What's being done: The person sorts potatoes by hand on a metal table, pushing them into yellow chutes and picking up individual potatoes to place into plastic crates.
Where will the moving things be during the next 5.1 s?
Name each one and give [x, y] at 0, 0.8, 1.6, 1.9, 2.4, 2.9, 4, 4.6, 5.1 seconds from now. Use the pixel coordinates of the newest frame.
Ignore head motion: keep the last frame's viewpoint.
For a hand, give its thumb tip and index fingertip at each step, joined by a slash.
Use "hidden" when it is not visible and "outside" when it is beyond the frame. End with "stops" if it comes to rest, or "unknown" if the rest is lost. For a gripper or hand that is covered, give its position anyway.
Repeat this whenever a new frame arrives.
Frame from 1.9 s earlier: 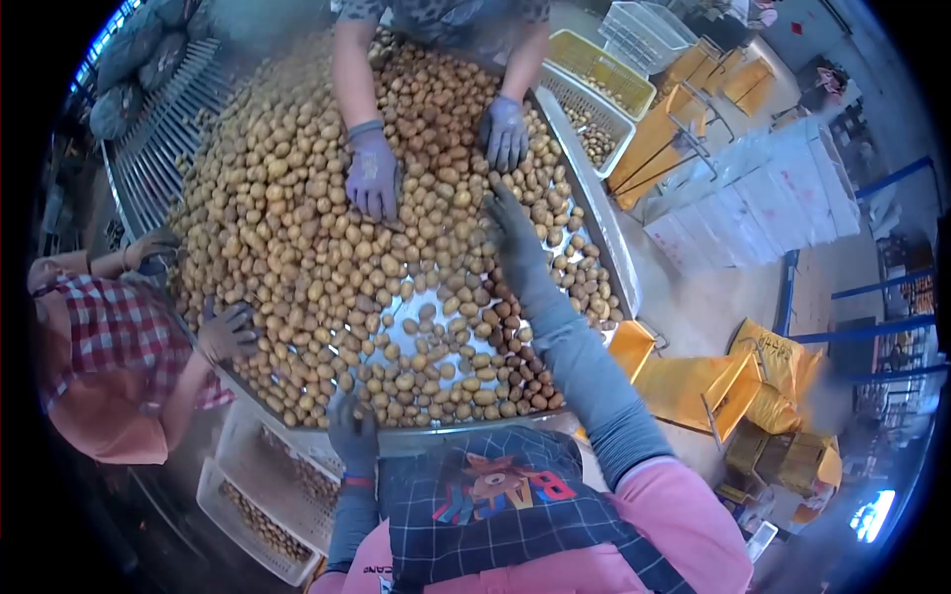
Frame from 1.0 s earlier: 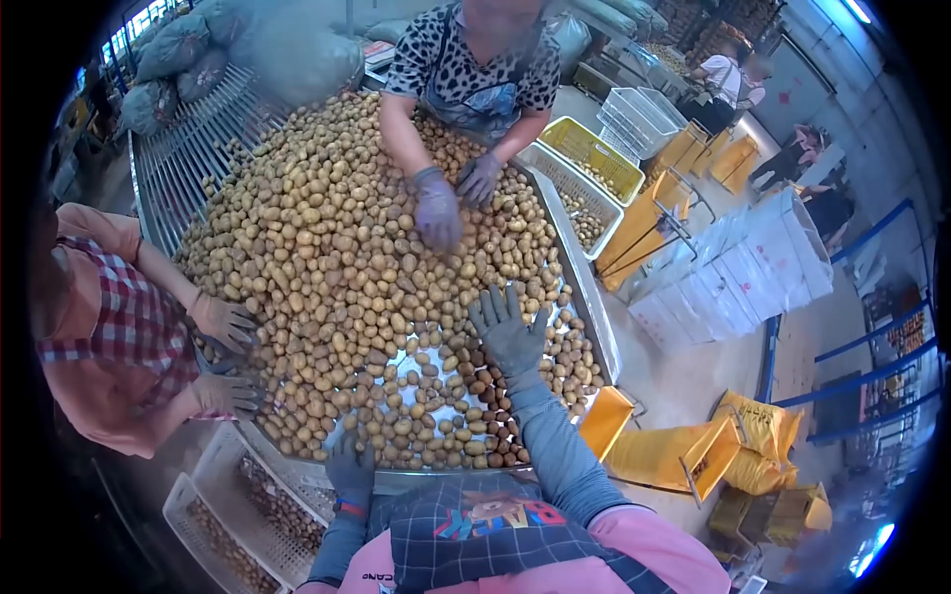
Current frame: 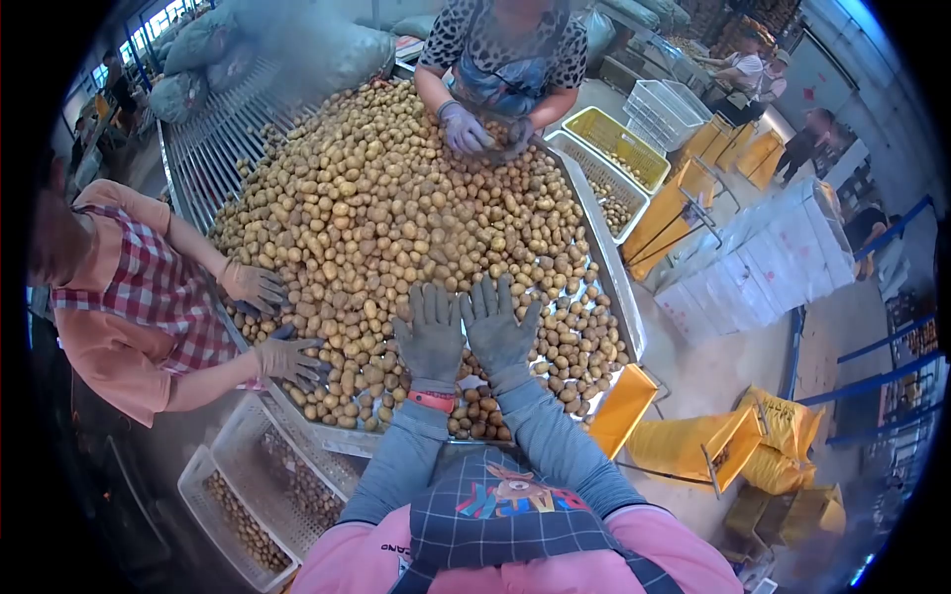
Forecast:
small handful of potatoes: hidden hidden [382, 373] [416, 355] [803, 308] hidden hidden hidden hidden
left hand: [391, 315]/[415, 285] [385, 320]/[410, 291] [349, 385]/[389, 357] [431, 378]/[425, 352] [443, 399]/[425, 366] [413, 418]/[393, 391] [263, 345]/[294, 301] [266, 333]/[275, 289] unknown
right hand: [543, 298]/[500, 277] [541, 297]/[498, 279] [467, 301]/[422, 304] [474, 314]/[436, 310] [781, 294]/[813, 293] [515, 415]/[522, 387] [424, 309]/[389, 294] [348, 253]/[323, 249] [358, 249]/[329, 243]

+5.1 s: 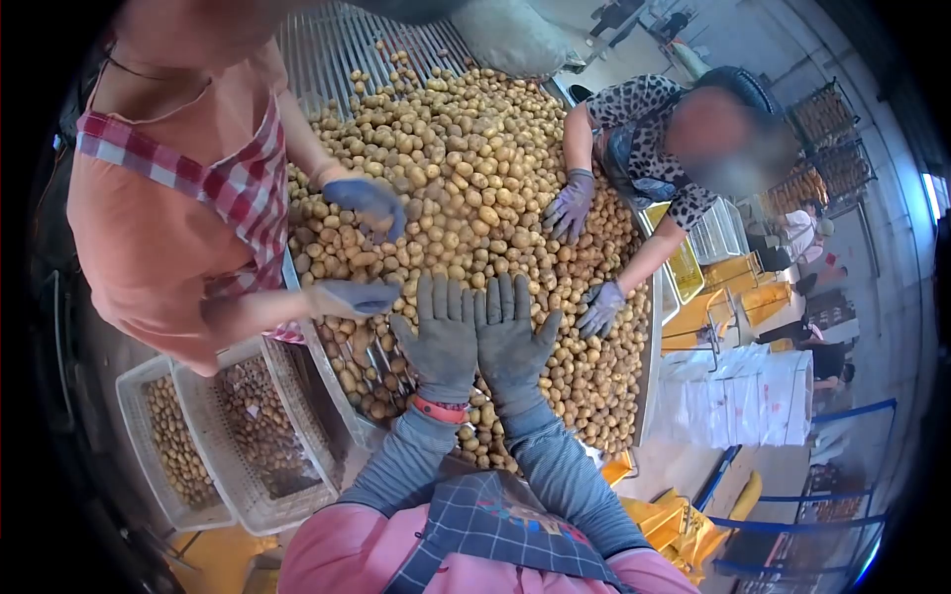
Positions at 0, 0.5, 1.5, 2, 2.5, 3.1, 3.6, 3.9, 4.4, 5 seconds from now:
right hand: [564, 311]/[518, 277] [559, 297]/[513, 261] [629, 382]/[582, 348] [626, 386]/[579, 358] [628, 350]/[580, 320] [623, 347]/[573, 315] [574, 466]/[579, 453] [642, 385]/[644, 378] [563, 445]/[568, 427] [616, 403]/[616, 396]

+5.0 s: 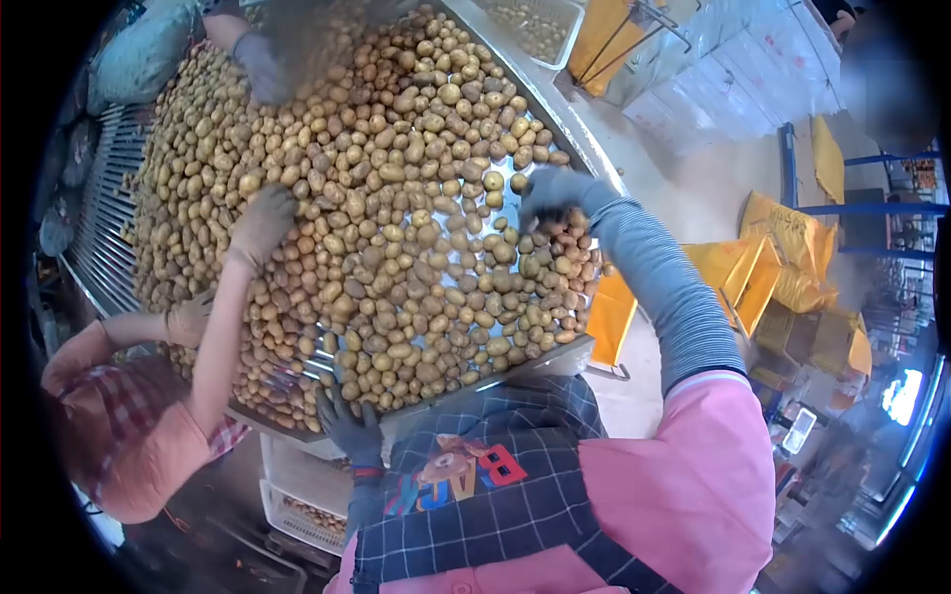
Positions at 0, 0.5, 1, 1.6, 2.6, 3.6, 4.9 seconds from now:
left hand: [365, 402]/[332, 383] [363, 403]/[330, 385] [393, 396]/[377, 372] [409, 392]/[390, 360] [422, 349]/[422, 320] [311, 443]/[294, 449] [412, 368]/[392, 338]
right hand: [524, 212]/[528, 196] [546, 285]/[534, 260] [498, 347]/[503, 333] [574, 297]/[565, 284] [539, 85]/[525, 52] [387, 387]/[373, 371] [508, 241]/[508, 214]

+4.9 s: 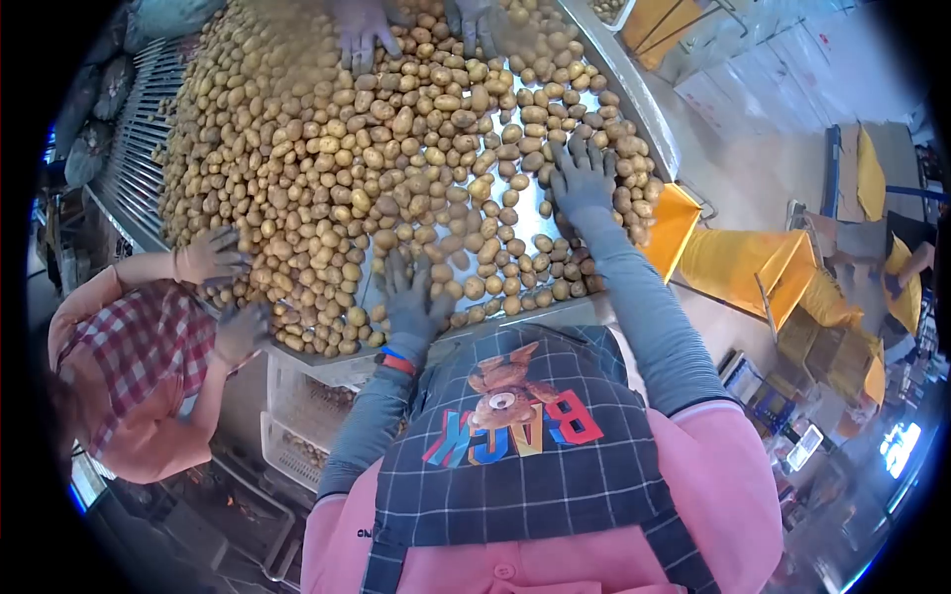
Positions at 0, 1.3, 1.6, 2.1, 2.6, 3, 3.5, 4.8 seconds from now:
left hand: [436, 293]/[419, 258] [490, 251]/[494, 221] [376, 298]/[358, 273] [438, 317]/[431, 285] [475, 283]/[477, 249] [464, 260]/[460, 233] [445, 295]/[449, 267] [389, 303]/[383, 263]
right hand: [553, 173]/[556, 147] [539, 200]/[529, 161] [592, 236]/[593, 229] [455, 305]/[446, 277] [625, 147]/[620, 147] [618, 229]/[612, 193] [631, 331]/[619, 320] [609, 220]/[597, 192]

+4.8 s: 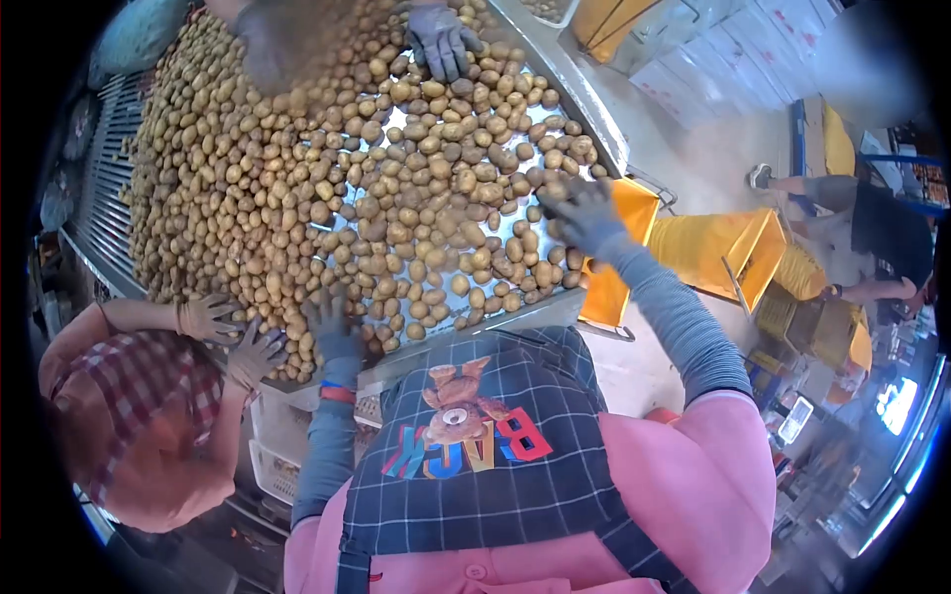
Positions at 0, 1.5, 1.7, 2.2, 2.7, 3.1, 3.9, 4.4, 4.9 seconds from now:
handful of yellow potatoes: hidden [405, 338] [418, 318] [413, 296] [309, 471] hidden hidden hidden hidden
left hand: [352, 326]/[342, 288] [399, 321]/[410, 303] [418, 295]/[430, 282] [417, 291]/[429, 259] [302, 478]/[287, 462] [307, 529]/[303, 519] [374, 334]/[330, 316] [362, 334]/[336, 315] [395, 280]/[360, 249]
right hand: [558, 224]/[544, 197] [486, 194]/[487, 170] [463, 180]/[447, 154] [419, 307]/[399, 274] [413, 303]/[406, 287] [366, 319]/[357, 308] [494, 315]/[481, 287] [388, 302]/[381, 286] [465, 293]/[439, 270]

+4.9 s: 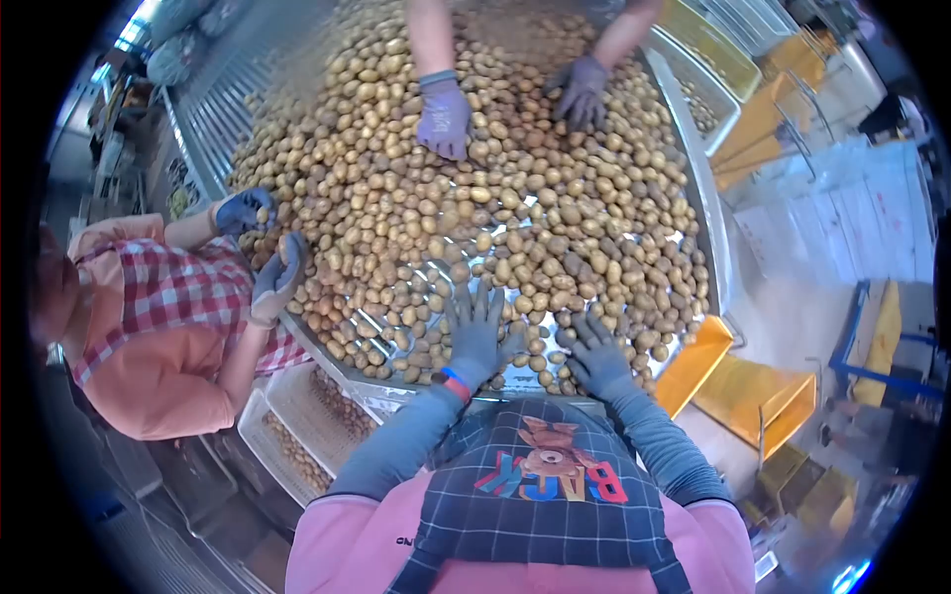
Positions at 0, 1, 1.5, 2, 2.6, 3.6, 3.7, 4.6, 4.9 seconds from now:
left hand: [515, 330]/[497, 289] [468, 381]/[460, 355] [463, 383]/[455, 364] [465, 379]/[458, 357] [469, 381]/[456, 348] [495, 301]/[487, 270] [476, 331]/[470, 292] [524, 379]/[532, 337] [532, 375]/[545, 334]
right hand: [569, 365]/[557, 337] [573, 361]/[581, 341] [571, 359]/[570, 353] [713, 199]/[705, 189] [639, 301]/[643, 289] [646, 317]/[645, 287] [648, 291]/[653, 264] [570, 339]/[571, 320] [700, 184]/[700, 177]

